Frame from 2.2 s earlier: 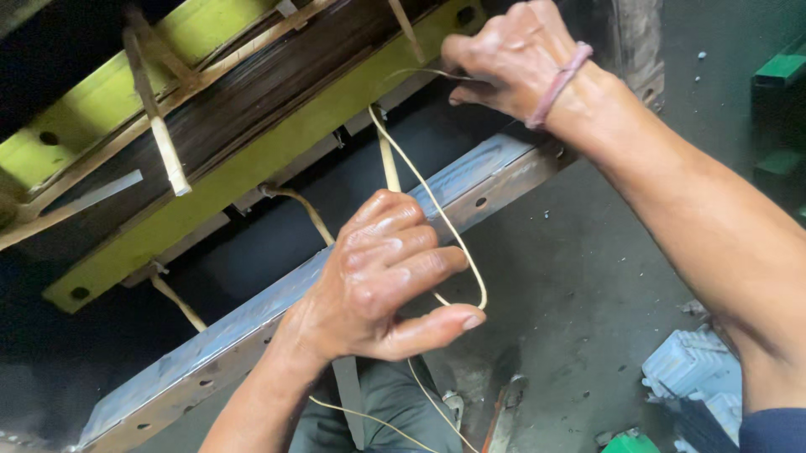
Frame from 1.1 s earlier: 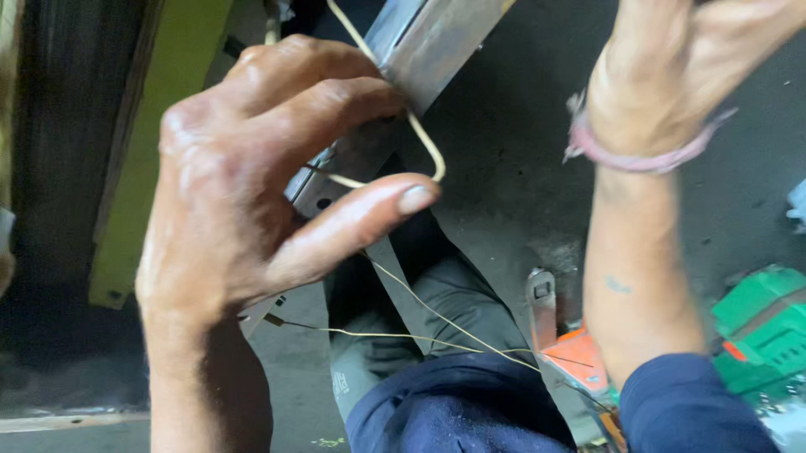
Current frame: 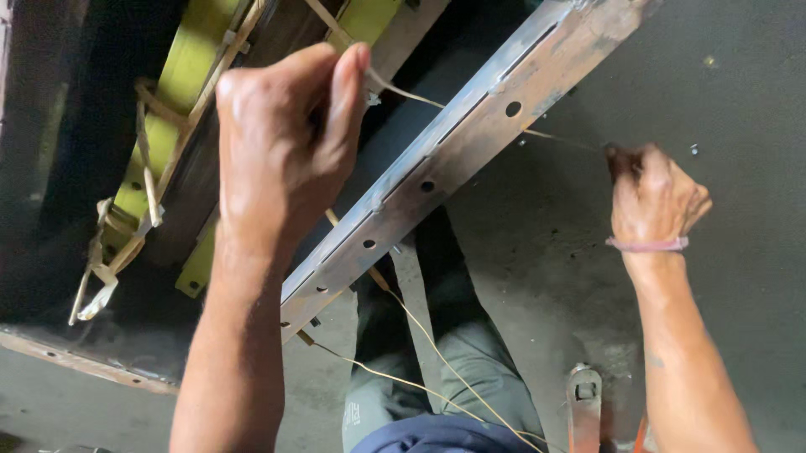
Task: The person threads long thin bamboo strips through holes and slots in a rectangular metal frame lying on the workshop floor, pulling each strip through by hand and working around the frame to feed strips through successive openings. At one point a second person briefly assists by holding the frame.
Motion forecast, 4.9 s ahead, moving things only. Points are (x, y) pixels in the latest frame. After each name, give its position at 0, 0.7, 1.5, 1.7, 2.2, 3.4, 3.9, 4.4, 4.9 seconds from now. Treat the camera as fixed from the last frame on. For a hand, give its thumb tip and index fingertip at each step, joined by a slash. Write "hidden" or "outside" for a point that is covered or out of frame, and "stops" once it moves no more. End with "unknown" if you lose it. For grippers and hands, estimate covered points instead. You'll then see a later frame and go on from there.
long thin tan strip: (422, 99) (464, 54) (475, 200) (512, 254) (566, 263) (576, 271) (573, 275) (465, 311) (541, 296)
left hand: (364, 57)/(344, 112) (355, 117)/(363, 126) (411, 61)/(420, 38) (421, 51)/(423, 33) (448, 84)/(426, 86) (402, 98)/(404, 96) (422, 80)/(424, 92) (419, 55)/(427, 65) (427, 52)/(428, 60)
right hand: (623, 152)/(629, 163) (661, 157)/(653, 154) (466, 151)/(469, 134) (477, 149)/(483, 128) (526, 158)/(532, 153) (540, 134)/(546, 103) (532, 136)/(536, 109) (502, 158)/(505, 133) (497, 109)/(503, 77)

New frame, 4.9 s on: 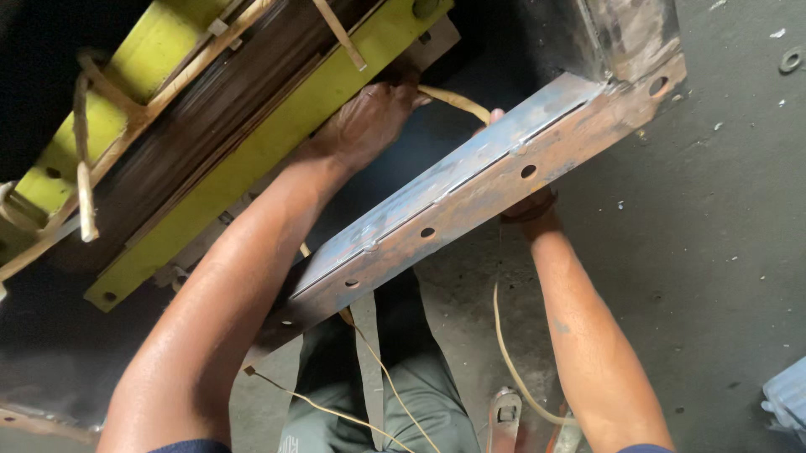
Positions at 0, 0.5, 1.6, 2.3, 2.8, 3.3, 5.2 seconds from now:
long thin tan strip: (501, 337) (446, 344) (545, 234) (569, 261) (563, 275) (538, 241) (608, 343)
left hand: (419, 83)/(417, 89) (394, 103)/(415, 75) (371, 87)/(388, 69) (385, 81)/(408, 65) (401, 89)/(409, 59) (358, 255)/(386, 243) outside
right hand: (477, 149)/(487, 121) (453, 172)/(461, 148) (544, 266)/(565, 257) (652, 373)/(651, 408) (611, 394)/(602, 396) (602, 336)/(594, 335) outside

